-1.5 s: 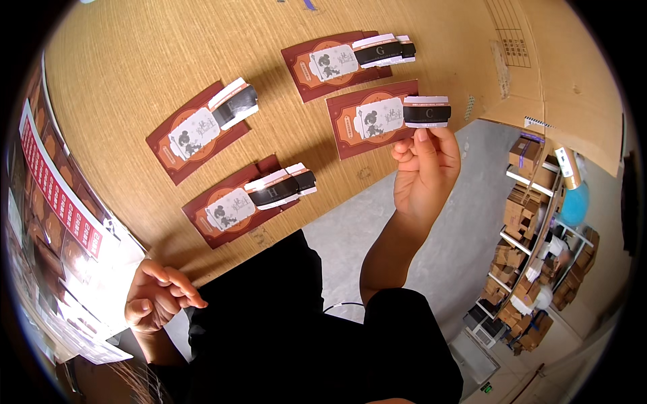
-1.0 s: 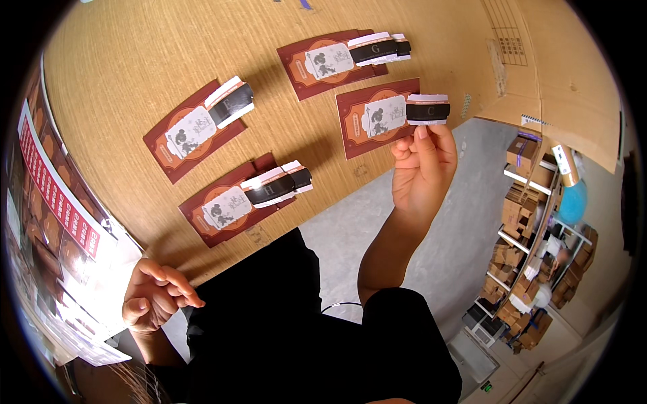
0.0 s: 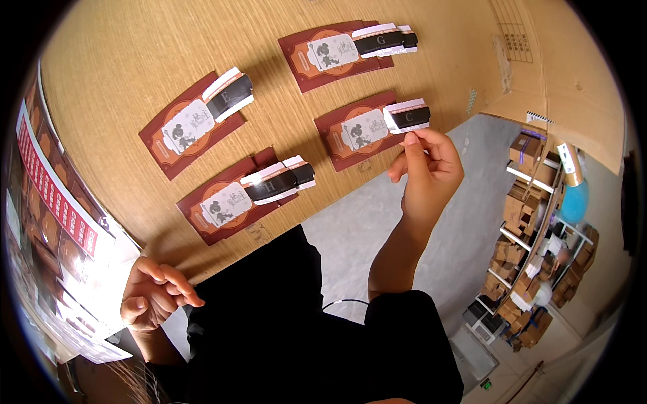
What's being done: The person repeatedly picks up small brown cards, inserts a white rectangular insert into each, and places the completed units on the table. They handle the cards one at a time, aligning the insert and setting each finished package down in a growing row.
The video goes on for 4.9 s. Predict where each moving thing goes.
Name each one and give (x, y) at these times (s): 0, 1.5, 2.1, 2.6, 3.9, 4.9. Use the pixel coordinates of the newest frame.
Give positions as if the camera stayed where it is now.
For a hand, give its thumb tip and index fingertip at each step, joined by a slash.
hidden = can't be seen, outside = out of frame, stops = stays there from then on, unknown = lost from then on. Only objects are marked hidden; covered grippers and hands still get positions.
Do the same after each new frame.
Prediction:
brown card with tear tab marked F: hidden hidden (46, 240) (46, 240) (58, 254) (87, 292)
left hand: (141, 301)/(156, 275) (141, 298)/(164, 269) (133, 346)/(131, 328) (107, 298)/(95, 304) (73, 250)/(34, 253) (88, 307)/(81, 295)
right hand: (413, 136)/(414, 133) (410, 135)/(415, 137) (417, 171)/(418, 166) (243, 260)/(238, 261) (220, 274)/(214, 276) (172, 326)/(159, 334)

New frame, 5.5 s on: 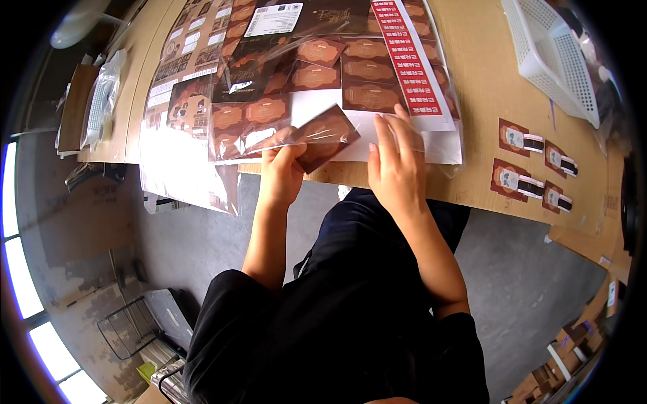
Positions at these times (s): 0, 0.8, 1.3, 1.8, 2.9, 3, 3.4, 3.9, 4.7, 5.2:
brown card with tear tab marked F: (321, 139) (436, 219) (427, 212) (438, 207) (434, 212) (432, 215) (431, 212) (432, 216) stops
plastic-wrapped pack of card sheets, flat boxes and red stickers: (332, 61) (341, 74) stops
left hand: (306, 145)/(312, 135) (415, 228)/(414, 230) (419, 241)/(413, 233) (424, 244)/(417, 234) (410, 217)/(415, 223) (409, 216)/(413, 222) (408, 212)/(402, 215) (414, 214)/(409, 215) (413, 212)/(404, 209) (415, 211)/(405, 209)
right hand: (377, 145)/(379, 120) (454, 215)/(463, 205) (421, 232)/(441, 207) (438, 228)/(449, 216) (484, 214)/(477, 213) (484, 212)/(476, 213) (486, 213)/(476, 209) (465, 217)/(471, 212) (479, 221)/(472, 216) (484, 225)/(475, 221)

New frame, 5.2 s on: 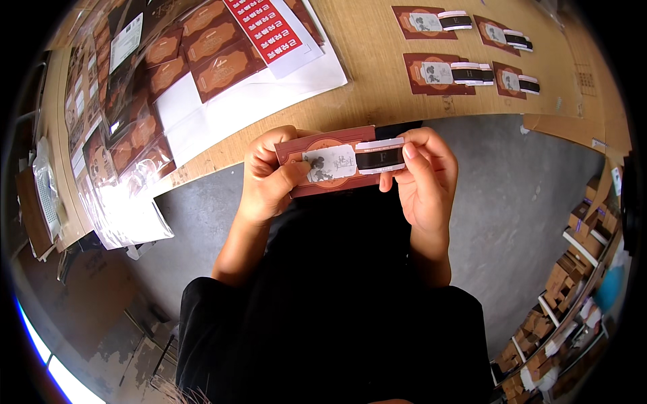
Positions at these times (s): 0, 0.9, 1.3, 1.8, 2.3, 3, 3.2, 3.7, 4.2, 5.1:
brown card with tear tab marked F: (333, 162) (375, 148) (415, 127) (408, 118) (408, 114) (552, 107) (557, 78) (543, 62) stops
left hand: (303, 165)/(289, 169) (348, 146)/(332, 149) (388, 133)/(379, 128) (389, 123)/(372, 117) (397, 117)/(386, 102) (399, 105)/(393, 110) (397, 106)/(396, 111) (394, 111)/(395, 114) (394, 141)/(401, 140) (195, 183)/(192, 177)
right hand: (410, 146)/(396, 143) (445, 141)/(432, 142) (469, 128)/(459, 128) (464, 125)/(458, 121) (453, 130)/(456, 123) (550, 124)/(552, 123) (561, 94)/(562, 95) (548, 76)/(551, 80) (549, 77)/(555, 75) (480, 119)/(487, 112)

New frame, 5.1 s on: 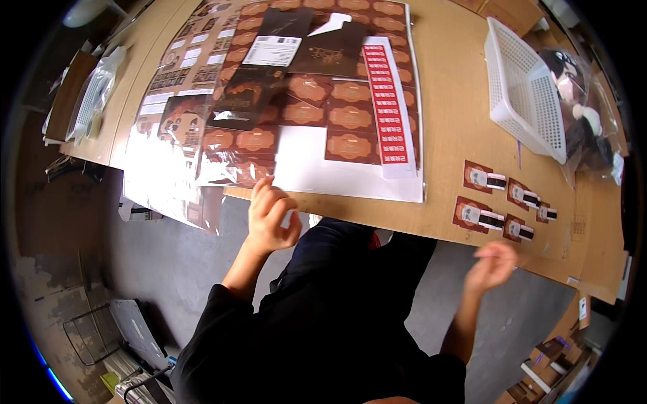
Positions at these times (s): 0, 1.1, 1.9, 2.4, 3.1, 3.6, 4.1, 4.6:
plastic-wrapped pack of card sheets, flat boxes and red stickers: (318, 81) (317, 73) (319, 79) (321, 86) (364, 48) (389, 74) (381, 65) (345, 75)
torn section of linked brown cards: (241, 146) (243, 140) (234, 129) (225, 132) (268, 112) (287, 95) (272, 91) (270, 102)
left hand: (288, 209)/(294, 205) (235, 126)/(207, 109) (214, 126)/(209, 106) (204, 117)/(203, 103) (235, 103)/(227, 83) (245, 78)/(244, 55) (230, 76)/(236, 61) (237, 82)/(236, 78)
right hand: (487, 251)/(493, 248) (313, 188)/(307, 155) (438, 38)/(446, 39) (437, 0)/(430, 8) unknown

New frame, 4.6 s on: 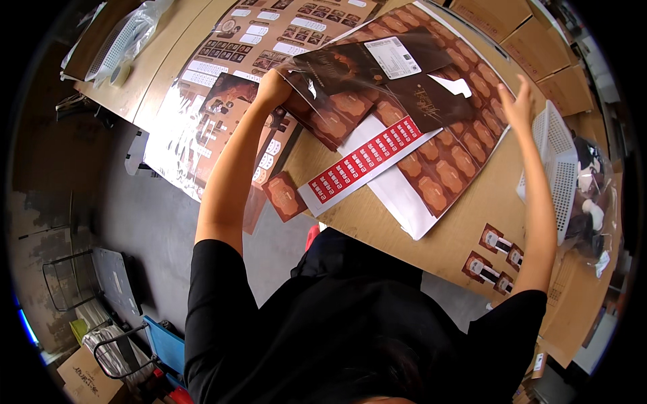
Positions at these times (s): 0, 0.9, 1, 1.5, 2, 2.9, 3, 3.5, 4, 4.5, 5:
plastic-wrapped pack of card sheets, flat boxes and red stickers: (404, 103) (395, 63) (382, 58) (347, 52) (337, 52) (341, 51) (343, 52) (338, 52) (337, 54) (334, 60) (334, 60)
torn section of linked brown cards: (334, 113) (326, 96) (313, 93) (271, 90) (264, 108) (265, 96) (265, 95) (257, 96) (254, 117) (244, 125) (228, 128)
left hand: (301, 77)/(300, 72) (292, 69)/(281, 71) (280, 67)/(270, 70) (241, 74)/(238, 87) (234, 81)/(238, 86) (246, 70)/(248, 76) (243, 70)/(246, 77) (233, 77)/(236, 86) (237, 102)/(242, 96) (217, 111)/(218, 100) (195, 121)/(202, 117)
right hand: (505, 91)/(521, 80) (433, 133)/(424, 110) (420, 124)/(411, 101) (373, 110)/(370, 88) (370, 111)/(365, 87) (370, 114)/(365, 90) stops

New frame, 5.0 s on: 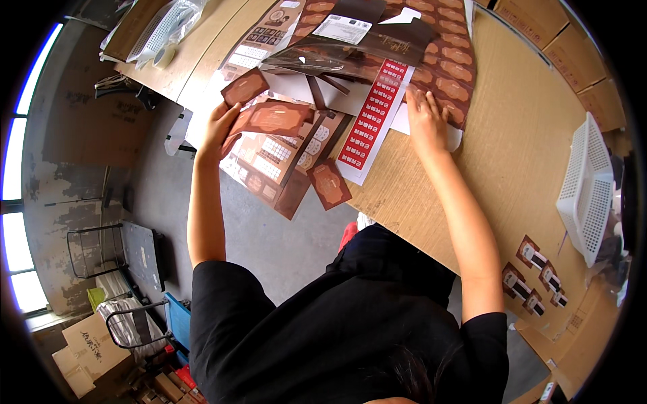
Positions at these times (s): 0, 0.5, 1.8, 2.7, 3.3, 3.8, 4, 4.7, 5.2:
torn section of linked brown cards: (271, 113) (273, 133) (292, 135) (324, 167) (318, 162) (316, 171) (318, 179) (325, 162) (338, 169)
left hand: (238, 103)/(245, 101) (241, 122)/(249, 117) (258, 127)/(266, 122) (296, 172)/(297, 160) (283, 168)/(284, 159) (285, 174)/(286, 163) (290, 185)/(291, 178) (302, 183)/(303, 175) (303, 177)/(304, 170)
right hand: (415, 109)/(411, 88) (376, 121)/(370, 111) (313, 86)/(309, 84) (364, 149)/(361, 146) (321, 113)/(313, 93) (315, 130)/(305, 93) (316, 121)/(306, 101) (310, 104)/(311, 103) (377, 127)/(367, 114)

